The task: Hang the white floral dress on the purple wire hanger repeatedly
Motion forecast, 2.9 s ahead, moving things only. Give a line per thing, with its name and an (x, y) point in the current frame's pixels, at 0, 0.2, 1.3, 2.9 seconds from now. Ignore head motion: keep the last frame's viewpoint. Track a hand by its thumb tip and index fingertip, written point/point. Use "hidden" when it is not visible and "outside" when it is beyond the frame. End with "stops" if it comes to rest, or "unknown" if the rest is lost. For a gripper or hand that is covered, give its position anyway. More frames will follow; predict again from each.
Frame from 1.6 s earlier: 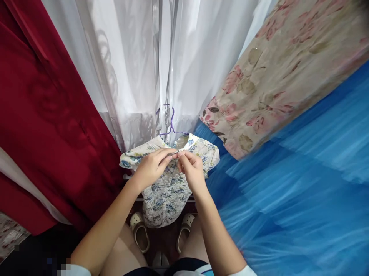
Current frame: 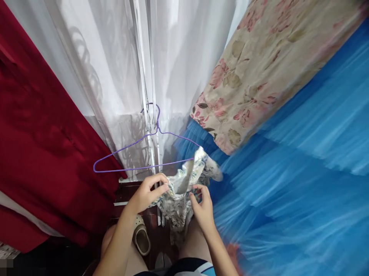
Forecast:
white floral dress: (182, 195) (180, 214) (140, 188) (160, 188)
purple wire hanger: (155, 147) (155, 147) (155, 147) (156, 137)
left hand: (169, 186)/(170, 189) (180, 188)/(180, 190) (113, 145)/(119, 145) (106, 158)/(109, 156)

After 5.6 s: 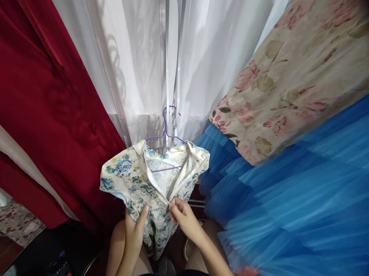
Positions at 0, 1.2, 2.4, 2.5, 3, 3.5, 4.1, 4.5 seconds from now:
white floral dress: (157, 192) (159, 186) (169, 199) (173, 206) (204, 242) (181, 190) (168, 180) (172, 193)
left hand: (146, 209)/(138, 197) (154, 173)/(156, 162) (137, 166)/(138, 172) (149, 172)/(151, 177) (200, 239)/(204, 233) (152, 190)/(149, 195) (132, 140)/(135, 135) (135, 146)/(136, 143)
right hand: (168, 203)/(173, 214) (168, 164)/(169, 170) (173, 197)/(176, 202) (176, 210)/(176, 205) (211, 227)/(206, 226) (193, 141)/(192, 144) (186, 148)/(183, 150) (218, 157)/(214, 169)

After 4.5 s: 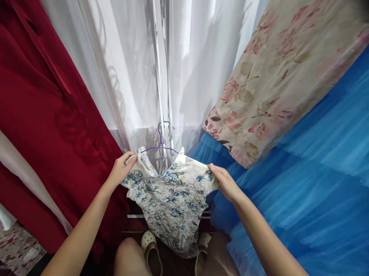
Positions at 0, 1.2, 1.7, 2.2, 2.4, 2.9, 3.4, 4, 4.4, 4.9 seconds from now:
white floral dress: (172, 199) (130, 229) (166, 195) (164, 194) (160, 196) (182, 186) (172, 195) (177, 189) (174, 188) (167, 188)
purple wire hanger: (161, 149) (165, 167) (166, 150) (171, 150) stops
left hand: (135, 158)/(136, 155) (180, 179)/(177, 161) (145, 200)/(142, 193) (149, 210)/(148, 206) (139, 210)/(134, 204) (176, 223)/(180, 223) (174, 222)/(180, 225) (169, 159)/(173, 159) (172, 159)/(176, 161) (132, 147)/(134, 145)
right hand: (210, 162)/(208, 173) (187, 202)/(188, 173) (204, 178)/(197, 150) (168, 214)/(169, 225) (168, 213)/(170, 227) (176, 212)/(175, 223) (175, 160)/(173, 169) (171, 161)/(172, 165) (175, 163)/(175, 168) (175, 178)/(180, 184)

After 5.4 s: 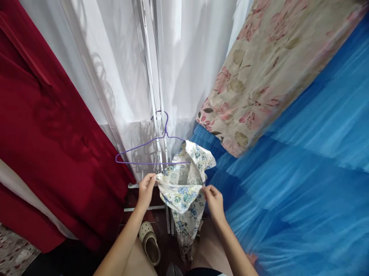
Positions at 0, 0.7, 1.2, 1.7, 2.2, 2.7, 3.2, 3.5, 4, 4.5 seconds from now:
white floral dress: (186, 193) (183, 230) (162, 217) (177, 210) (162, 193) (166, 188) (186, 187) (187, 189) (184, 191) (186, 189)
purple wire hanger: (161, 147) (161, 147) (161, 147) (161, 147) (161, 147) (171, 145) (172, 144) (169, 144) (167, 144) (169, 141)
left hand: (157, 179)/(158, 179) (171, 218)/(175, 214) (128, 187)/(128, 193) (133, 215)/(132, 206) (125, 165)/(130, 160) (142, 154)/(142, 151) (135, 156)/(134, 159) (139, 160)/(138, 164) (140, 161)/(141, 164) (143, 160)/(144, 163)
right hand: (202, 187)/(205, 196) (183, 199)/(179, 205) (181, 185)/(186, 189) (203, 163)/(201, 168) (184, 160)/(182, 157) (195, 166)/(206, 146) (227, 169)/(218, 169) (257, 172)/(227, 145) (246, 139)/(256, 133) (238, 135)/(248, 131)

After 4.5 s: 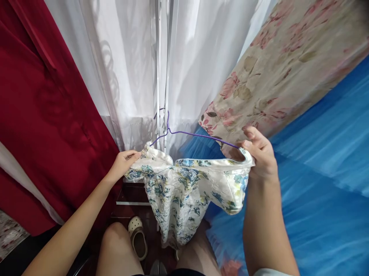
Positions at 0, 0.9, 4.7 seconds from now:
white floral dress: (182, 190) (186, 182) (145, 188)
purple wire hanger: (173, 140) (174, 137) (152, 137)
left hand: (141, 156)/(141, 159) (140, 154)/(140, 156) (131, 215)/(133, 209)
right hand: (241, 142)/(251, 139) (236, 151)/(234, 140) (153, 196)/(158, 207)

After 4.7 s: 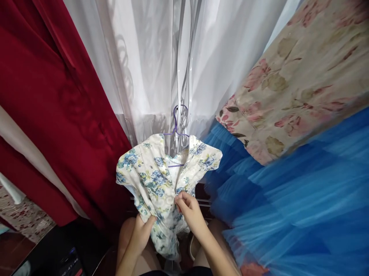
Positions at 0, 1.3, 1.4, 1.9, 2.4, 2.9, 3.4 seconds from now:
white floral dress: (164, 188) (173, 182) (176, 191) (173, 178) (178, 199) (191, 224) (195, 196)
left hand: (152, 215)/(154, 208) (177, 204)/(179, 204) (168, 183)/(170, 174) (143, 134)/(145, 134) (149, 169)/(149, 174) (202, 195)/(206, 193) (173, 189)/(173, 191)
right hand: (175, 197)/(180, 208) (183, 148)/(184, 157) (182, 153)/(185, 161) (180, 162)/(185, 169) (196, 189)/(201, 196) (194, 206)/(190, 214) (210, 141)/(207, 146)

